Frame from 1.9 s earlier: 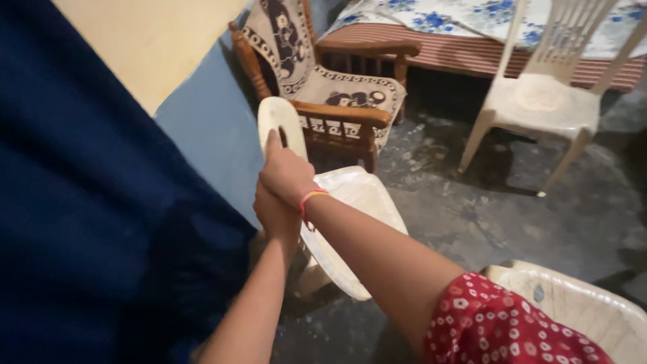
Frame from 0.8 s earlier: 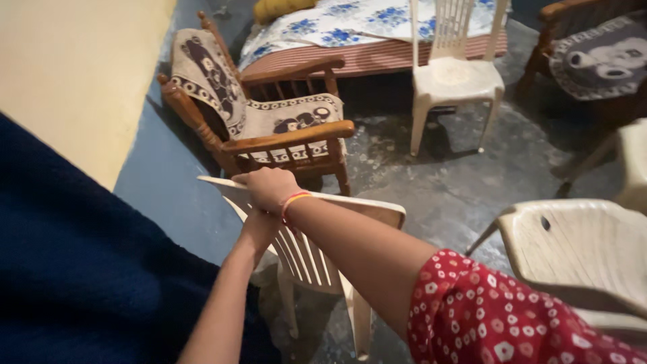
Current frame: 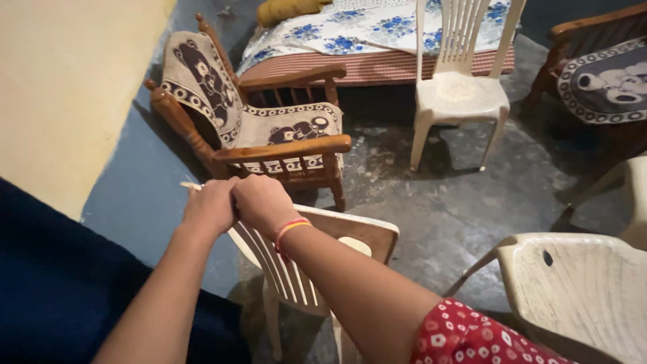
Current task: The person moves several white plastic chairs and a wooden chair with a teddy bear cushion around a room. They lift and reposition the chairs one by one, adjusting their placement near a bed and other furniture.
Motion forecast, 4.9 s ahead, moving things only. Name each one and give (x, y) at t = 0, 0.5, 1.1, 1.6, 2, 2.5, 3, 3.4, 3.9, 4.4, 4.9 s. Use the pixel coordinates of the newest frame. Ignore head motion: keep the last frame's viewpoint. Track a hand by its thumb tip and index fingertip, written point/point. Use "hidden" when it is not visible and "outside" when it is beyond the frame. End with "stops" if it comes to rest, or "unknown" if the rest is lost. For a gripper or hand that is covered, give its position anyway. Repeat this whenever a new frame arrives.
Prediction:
white plastic chair: (308, 268) (312, 256) (324, 247) (346, 245) (347, 247) (345, 252) (347, 254) (338, 258) (339, 256) (333, 238) (344, 233)
left hand: (234, 206)/(237, 189) (247, 186)/(251, 182) (274, 177)/(274, 181) (259, 233)/(260, 235) (260, 258)/(269, 258) (270, 270)/(282, 263) (267, 264)/(280, 265) (251, 261)/(264, 261) (242, 250)/(259, 248) (245, 219)/(256, 221) (249, 215)/(260, 215)
right hand: (240, 203)/(244, 203) (264, 186)/(268, 189) (314, 187)/(314, 190) (292, 253)/(296, 255) (292, 276)/(298, 274) (301, 282)/(304, 279) (294, 284)/(300, 285) (278, 274)/(280, 276) (266, 265)/(267, 266) (263, 236)/(266, 237) (269, 246)/(277, 242)

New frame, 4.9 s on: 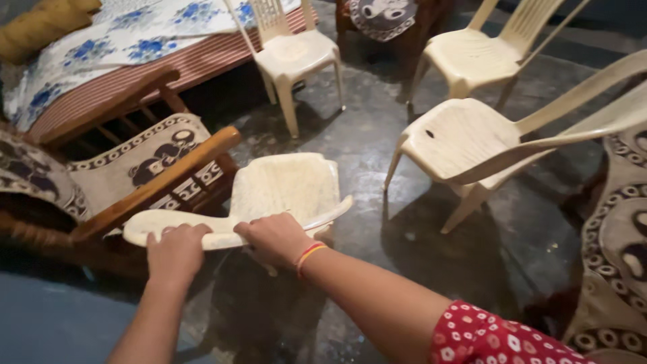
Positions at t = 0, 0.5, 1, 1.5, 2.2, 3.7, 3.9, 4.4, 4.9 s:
white plastic chair: (281, 206) (270, 199) (270, 199) (270, 199) (270, 199) (270, 199) (270, 199) (270, 199) (279, 213)
white plastic chair with dark spot on seat: (477, 144) (477, 144) (477, 144) (481, 141) (485, 144) (520, 133) stops
left hand: (196, 237)/(207, 230) (353, 202)/(340, 179) (484, 162)/(464, 116) (541, 185)/(510, 145) (545, 164)/(556, 149) (570, 145)/(566, 133) (520, 140)/(522, 126) (334, 180)/(330, 151) (264, 262)/(240, 234)
right hand: (247, 244)/(251, 236) (372, 197)/(361, 184) (514, 144)/(518, 134) (582, 120)/(599, 93) (590, 128)/(611, 124) (590, 136)/(578, 148) (537, 128)/(525, 128) (353, 180)/(345, 167) (264, 251)/(261, 239)

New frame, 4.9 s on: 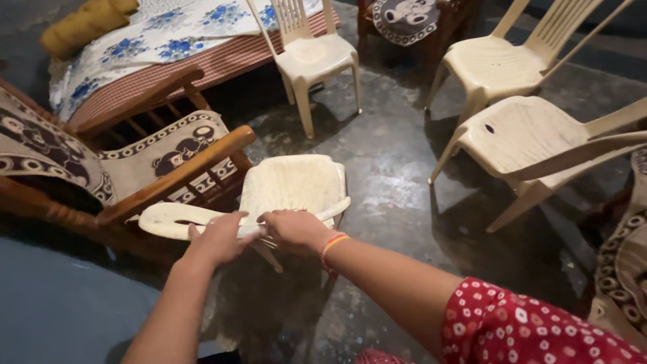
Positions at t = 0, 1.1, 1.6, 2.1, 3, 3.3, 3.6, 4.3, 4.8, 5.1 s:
white plastic chair: (289, 205) (301, 192) (330, 183) (325, 181) (331, 177) (329, 177) (330, 175) (343, 187) (357, 176) (352, 168)
left hand: (265, 242)/(246, 216) (298, 216)/(310, 206) (325, 197)/(337, 191) (322, 188)/(334, 184) (325, 186)/(331, 185) (327, 188)/(330, 186) (328, 191)/(328, 186) (266, 182)/(284, 179) (301, 168)/(310, 168) (299, 155)/(308, 156)
right hand: (266, 233)/(264, 222) (334, 207)/(327, 205) (360, 199)/(355, 197) (357, 190)/(355, 190) (365, 193)/(354, 184) (363, 193)/(353, 188) (362, 192)/(352, 187) (336, 203)/(339, 202) (380, 182)/(374, 181) (375, 168)/(372, 168)

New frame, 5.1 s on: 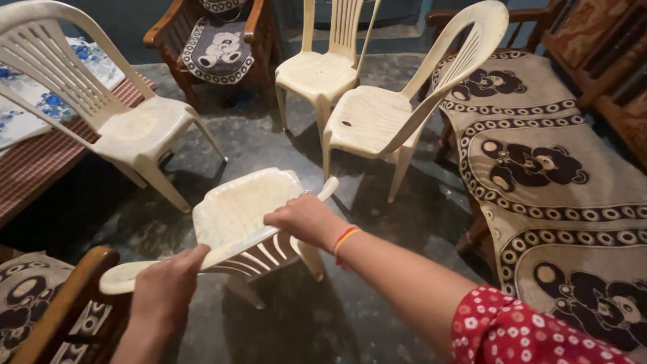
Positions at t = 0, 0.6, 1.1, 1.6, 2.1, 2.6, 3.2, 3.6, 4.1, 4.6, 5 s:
white plastic chair: (251, 226) (239, 221) (234, 225) (235, 219) stops
white plastic chair with dark spot on seat: (382, 121) (382, 121) (382, 121) (382, 121) (382, 121) (381, 122) (384, 117) (385, 117) (382, 132) (383, 126) (382, 141)
left hand: (188, 261)/(200, 255) (168, 259)/(179, 247) (252, 247)/(237, 224) (342, 180)/(329, 154) (399, 139)/(386, 116) (426, 124)/(415, 100) (435, 106)/(430, 82) (424, 118)/(423, 101) (410, 148)/(412, 129) (381, 159)/(382, 138) (294, 202)/(281, 173)
right hand: (281, 222)/(279, 224) (253, 219)/(255, 220) (264, 240)/(266, 214) (371, 167)/(376, 150) (446, 101)/(448, 96) (476, 105)/(484, 99) (460, 84)/(466, 86) (453, 79)/(446, 95) (437, 105)/(450, 99) (427, 108)/(465, 81) (335, 190)/(321, 153)

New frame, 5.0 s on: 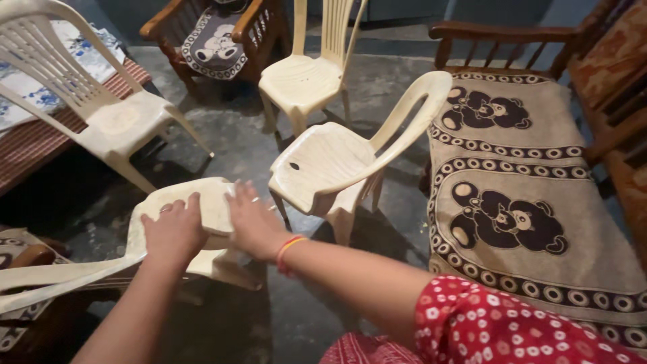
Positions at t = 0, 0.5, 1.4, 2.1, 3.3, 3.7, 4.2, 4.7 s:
white plastic chair: (180, 235) (171, 237) (153, 283) (145, 265) stops
white plastic chair with dark spot on seat: (336, 170) (336, 170) (336, 170) (336, 170) (338, 177) (335, 172) (325, 187) (327, 184)
left hand: (199, 232)/(192, 199) (138, 274)/(143, 261) (82, 352)/(78, 352) (292, 231)/(272, 204) (330, 218)/(329, 210) (370, 212)/(340, 205) (329, 210)/(316, 201) (329, 241)/(321, 211)
right hand: (234, 230)/(226, 189) (172, 299)/(156, 268) outside/(97, 345) (282, 207)/(281, 194) (400, 127)/(402, 112) (399, 133)/(400, 125) (352, 160)/(352, 156) (328, 227)/(348, 226)

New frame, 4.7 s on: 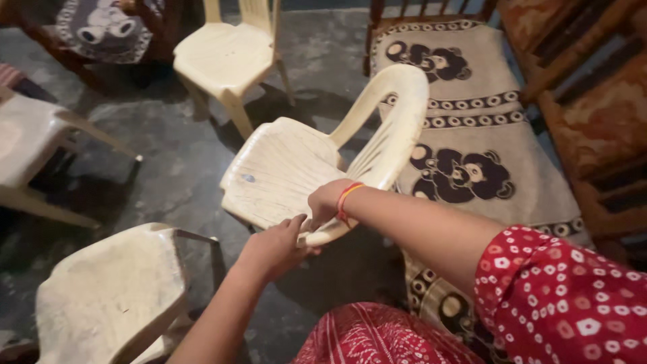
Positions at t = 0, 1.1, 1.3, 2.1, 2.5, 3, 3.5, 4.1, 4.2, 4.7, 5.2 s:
white plastic chair: (109, 303) (109, 303) (109, 303) (109, 303) (132, 311) (141, 296) (153, 302) (161, 304) (159, 308) (131, 292) (131, 292)
white plastic chair with dark spot on seat: (298, 180) (318, 207) (319, 211) (331, 210) (331, 210) (331, 210) (331, 210) (331, 210) (331, 210) (331, 210) (328, 215)
left hand: (317, 253)/(300, 218) (340, 249)/(346, 232) (349, 256)/(348, 244) (234, 301)/(215, 276) outside outside outside outside outside outside/(222, 334) (323, 291)/(317, 241)
right hand: (311, 233)/(331, 225) (383, 210)/(376, 212) (392, 223)/(381, 226) (246, 300)/(228, 270) outside outside outside outside outside (264, 307)/(268, 293) (381, 229)/(400, 210)

